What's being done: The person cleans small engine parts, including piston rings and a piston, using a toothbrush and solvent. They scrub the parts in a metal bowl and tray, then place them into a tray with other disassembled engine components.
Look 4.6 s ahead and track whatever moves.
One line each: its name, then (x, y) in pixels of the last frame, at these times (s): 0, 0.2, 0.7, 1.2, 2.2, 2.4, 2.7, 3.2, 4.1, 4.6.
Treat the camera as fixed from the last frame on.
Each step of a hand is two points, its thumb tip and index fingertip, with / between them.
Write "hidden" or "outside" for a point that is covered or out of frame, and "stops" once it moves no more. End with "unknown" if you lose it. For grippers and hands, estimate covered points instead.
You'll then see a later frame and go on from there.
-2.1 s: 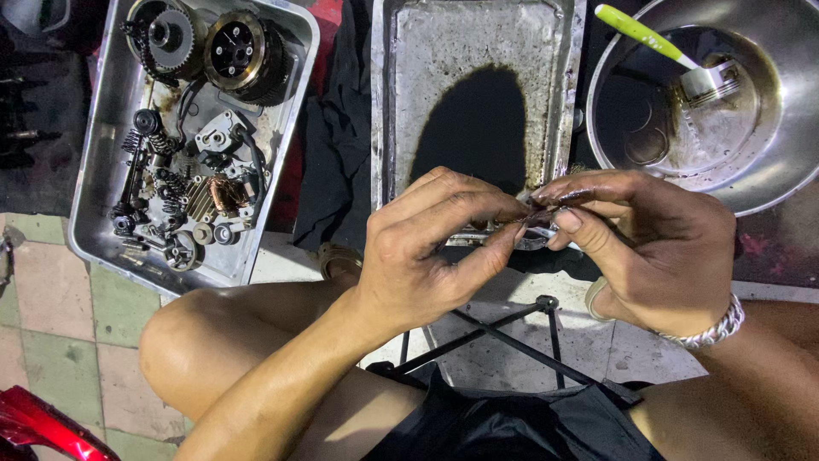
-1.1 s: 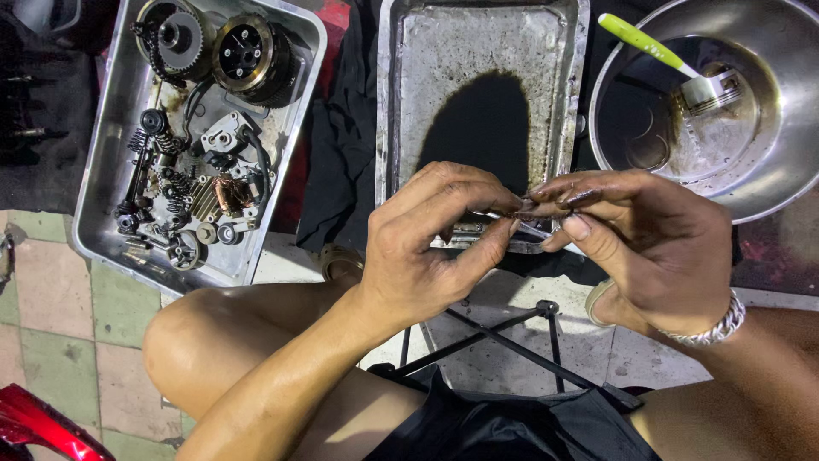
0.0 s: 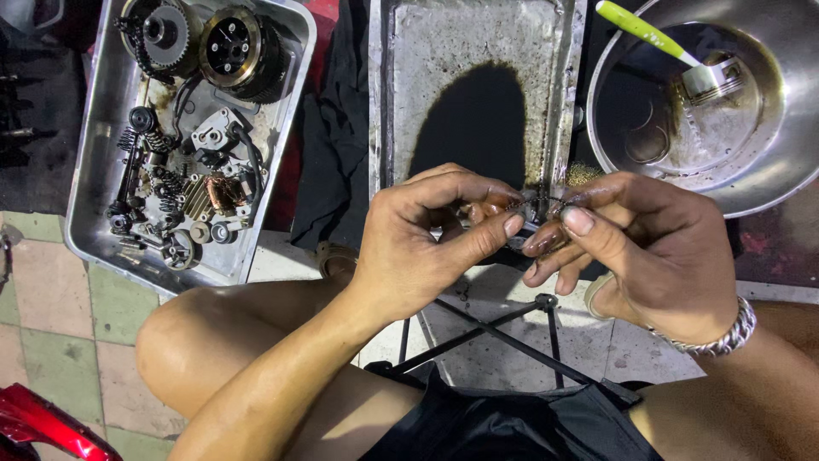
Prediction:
thin wavy metal piston ring: (539, 205) (539, 206) (527, 211) (524, 216) (521, 217) (523, 216) (529, 212) (532, 203) (529, 216) (531, 210)
right hand: (575, 214)/(559, 215) (572, 214)/(556, 215) (553, 219)/(544, 211) (543, 227)/(539, 204) (536, 227)/(538, 210) (542, 223)/(540, 205) (538, 225)/(538, 210) (548, 219)/(542, 209) (542, 228)/(539, 218) (544, 225)/(537, 211)

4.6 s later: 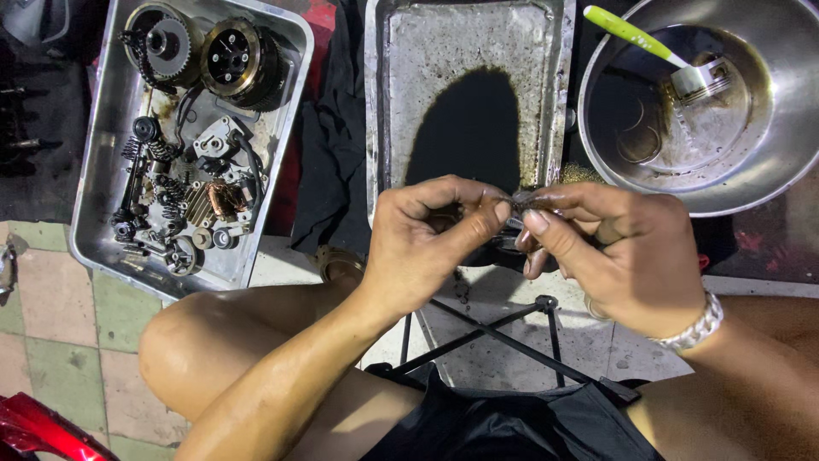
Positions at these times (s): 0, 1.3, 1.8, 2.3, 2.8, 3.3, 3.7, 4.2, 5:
left hand: (500, 215)/(502, 204) (509, 223)/(509, 202) (498, 211)/(501, 204) (509, 229)/(505, 211) (503, 221)/(501, 207) (506, 219)/(505, 194) (509, 221)/(505, 199) (498, 213)/(505, 204) (503, 216)/(508, 203)

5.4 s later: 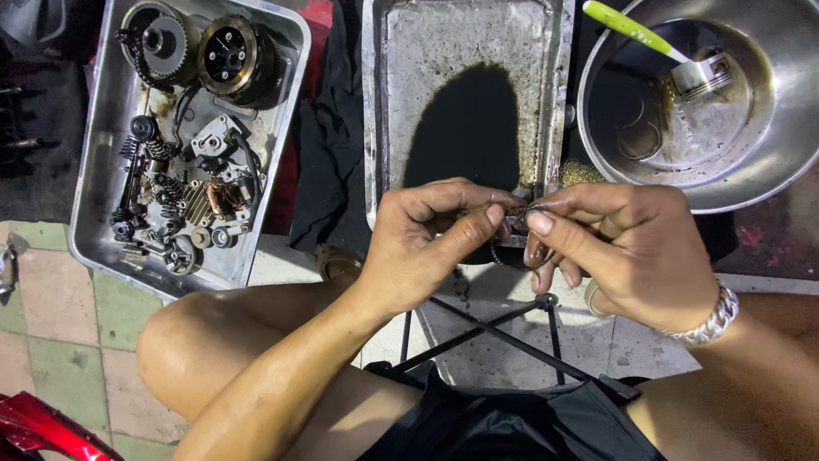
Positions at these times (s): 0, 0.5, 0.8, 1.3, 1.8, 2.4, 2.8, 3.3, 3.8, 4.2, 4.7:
right hand: (540, 223)/(531, 227) (537, 226)/(526, 226) (528, 229)/(520, 220) (524, 228)/(520, 220) (532, 221)/(525, 211) (537, 219)/(529, 206) (532, 223)/(531, 206) (537, 220)/(534, 206) (529, 222)/(529, 203) (538, 215)/(535, 209) (539, 216)/(535, 204)

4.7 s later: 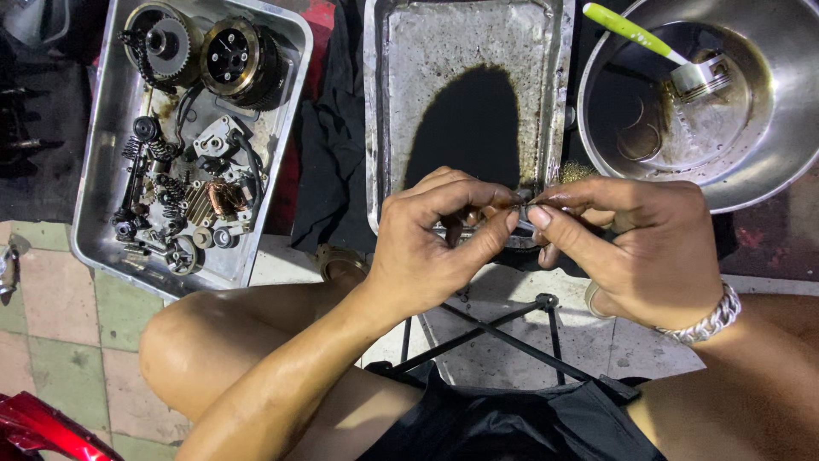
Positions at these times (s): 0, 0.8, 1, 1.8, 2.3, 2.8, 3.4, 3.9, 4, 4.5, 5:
thin wavy metal piston ring: (523, 207) (522, 211) (514, 213) (536, 181) (458, 140) (455, 150) (467, 111) (488, 141) (488, 145) (507, 148) (509, 168)
left hand: (512, 220)/(506, 201) (507, 223)/(508, 209) (500, 199)/(505, 195) (498, 220)/(501, 204) (439, 152)/(433, 148) (442, 146)/(423, 139) (450, 118)/(444, 113) (468, 153)/(466, 154) (462, 157)/(458, 147) (482, 166)/(483, 150) (486, 179)/(489, 155)
right hand: (541, 214)/(537, 203) (539, 221)/(537, 209) (539, 227)/(538, 211) (526, 228)/(543, 206) (556, 152)/(569, 125) (547, 156)/(541, 129) (542, 159)/(546, 135) (512, 135)/(515, 127) (516, 141)/(515, 138) (533, 159)/(531, 149) (527, 187)/(532, 155)

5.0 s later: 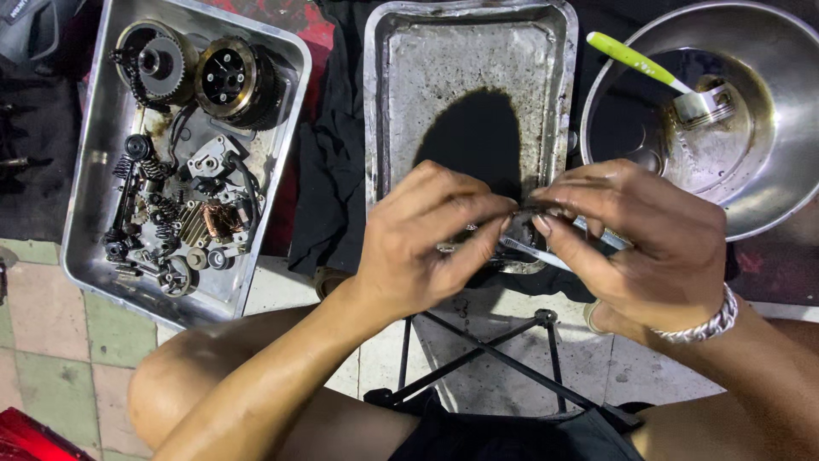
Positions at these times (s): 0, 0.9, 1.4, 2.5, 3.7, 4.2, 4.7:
left hand: (499, 224)/(504, 201) (501, 226)/(505, 206) (514, 232)/(515, 205) (512, 233)/(509, 214) (496, 221)/(499, 196) (515, 244)/(514, 220) (498, 247)/(512, 217)
right hand: (541, 231)/(548, 199) (546, 232)/(554, 204) (542, 240)/(559, 215) (557, 237)/(569, 214) (562, 228)/(570, 212) (554, 233)/(563, 209) (548, 265)/(547, 233)

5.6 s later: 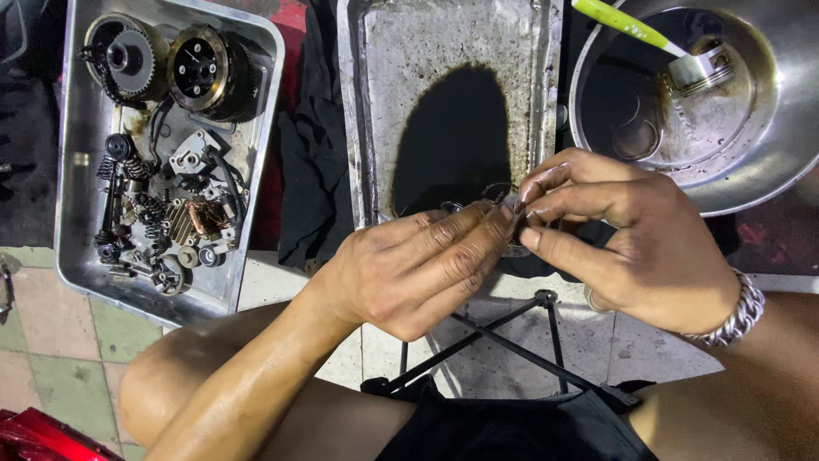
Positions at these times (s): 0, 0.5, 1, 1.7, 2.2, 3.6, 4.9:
thin wavy metal piston ring: (502, 204) (501, 176) hidden hidden hidden (639, 109) (584, 116)
left hand: (473, 258)/(485, 242) (488, 187)/(486, 168) (594, 60)/(588, 53) (585, 82)/(586, 82) (587, 82)/(589, 73) (609, 107)/(588, 85) (564, 113)/(546, 104)
right hand: (528, 241)/(526, 229) (629, 127)/(644, 90) (661, 167)/(666, 146) (645, 180)/(647, 157) (634, 190)/(636, 168) (660, 151)/(644, 148) (648, 170)/(666, 169)

